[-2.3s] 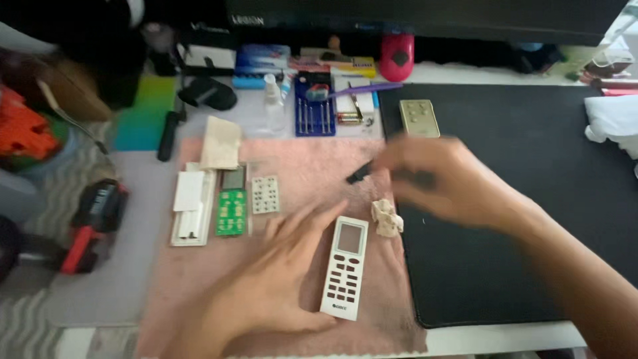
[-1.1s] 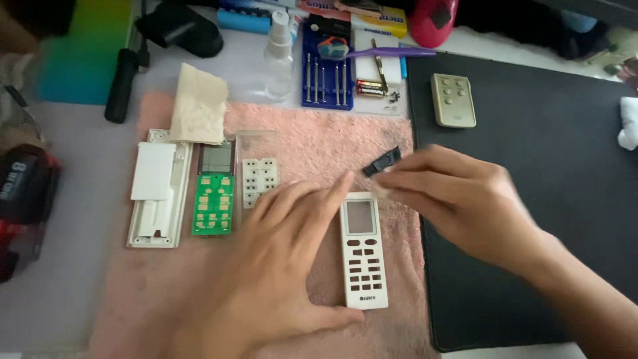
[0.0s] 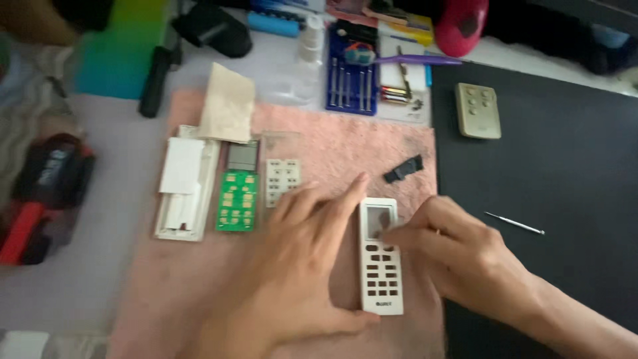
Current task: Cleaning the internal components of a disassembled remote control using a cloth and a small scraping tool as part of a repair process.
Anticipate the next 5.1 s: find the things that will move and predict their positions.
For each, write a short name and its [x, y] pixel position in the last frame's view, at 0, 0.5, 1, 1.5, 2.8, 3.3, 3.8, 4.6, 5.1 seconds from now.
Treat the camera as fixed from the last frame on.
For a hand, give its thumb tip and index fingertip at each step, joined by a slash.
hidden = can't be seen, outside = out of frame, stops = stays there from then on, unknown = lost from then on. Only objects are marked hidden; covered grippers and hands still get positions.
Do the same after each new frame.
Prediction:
small crumpled beige tissue: [387, 239] [372, 227] [368, 214] [374, 286] [399, 291] [389, 261] [380, 231] [403, 236] [375, 208]
left hand: [375, 325]/[366, 175] [379, 337]/[358, 168] [375, 329]/[361, 170] [371, 326]/[379, 205] [374, 327]/[378, 203] [379, 327]/[377, 197] [378, 329]/[372, 191] [378, 332]/[371, 183] [378, 328]/[375, 190]
right hand: [414, 235]/[381, 235] [384, 241]/[367, 238] [378, 235]/[361, 222] [375, 318]/[367, 306] [415, 327]/[389, 305] [438, 221]/[411, 211] [399, 245]/[373, 244] [428, 241]/[395, 235] [414, 214]/[379, 216]

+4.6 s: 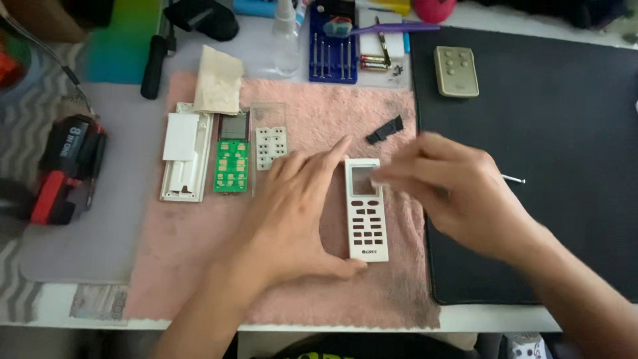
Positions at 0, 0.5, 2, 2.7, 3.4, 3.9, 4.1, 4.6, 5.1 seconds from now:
small crumpled beige tissue: [377, 182] [355, 162] [343, 222] [358, 169] [361, 234] [372, 255] [376, 255] [364, 203] [351, 168]
left hand: [364, 274]/[348, 138] [363, 270]/[352, 144] [353, 266]/[346, 135] [368, 274]/[348, 136] [360, 269]/[349, 135] [367, 273]/[349, 139] stops
right hand: [401, 184]/[371, 181] [391, 165]/[358, 169] [351, 255]/[342, 238] [393, 166]/[360, 171] [400, 282]/[364, 252] [396, 262]/[370, 256] [390, 269]/[378, 258] [369, 205]/[366, 202] [362, 163]/[360, 165]

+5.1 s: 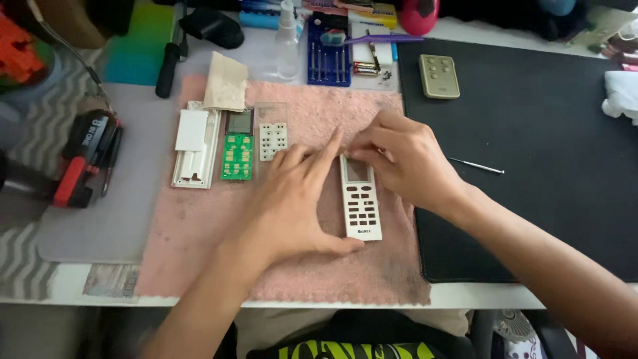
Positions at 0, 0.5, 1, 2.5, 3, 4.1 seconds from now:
white remote front shell: [360, 195] [361, 194] [338, 161] [321, 174] [320, 174] [349, 178]
small crumpled beige tissue: [347, 155] [379, 193] [368, 203] [394, 172] [390, 156] hidden
left hand: [361, 251]/[340, 126] [366, 248]/[350, 129] [344, 207]/[324, 102] [309, 182]/[331, 120] [288, 153]/[330, 122] [313, 158]/[341, 120]
right hand: [357, 150]/[355, 152] [402, 193]/[379, 191] [401, 204]/[370, 199] [409, 177]/[394, 175] [400, 164]/[383, 145] [373, 185]/[364, 185]

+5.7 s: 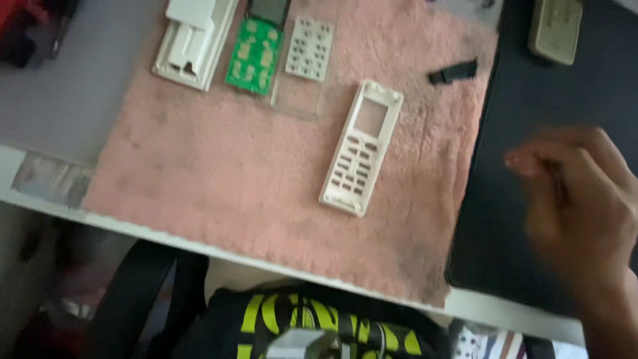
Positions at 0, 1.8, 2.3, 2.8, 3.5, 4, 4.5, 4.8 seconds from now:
right hand: [527, 150]/[517, 158] [483, 61]/[464, 77] [500, 59]/[471, 81] [406, 239]/[365, 228] [454, 110]/[426, 101] [477, 64]/[439, 75] [496, 87]/[477, 63] [576, 83]/[564, 55]

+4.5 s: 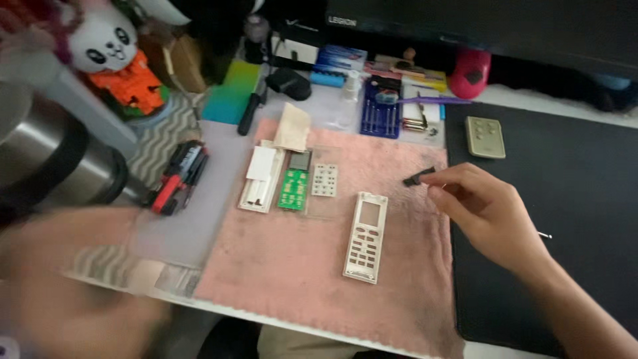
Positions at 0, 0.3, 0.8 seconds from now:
white remote front shell: [366, 237] [368, 238] [424, 211]
left hand: [203, 261]/[188, 213] [370, 308]/[382, 209] [452, 259]/[453, 161]
right hand: [435, 193]/[421, 181] [486, 183]/[474, 168] [545, 186]/[535, 174]

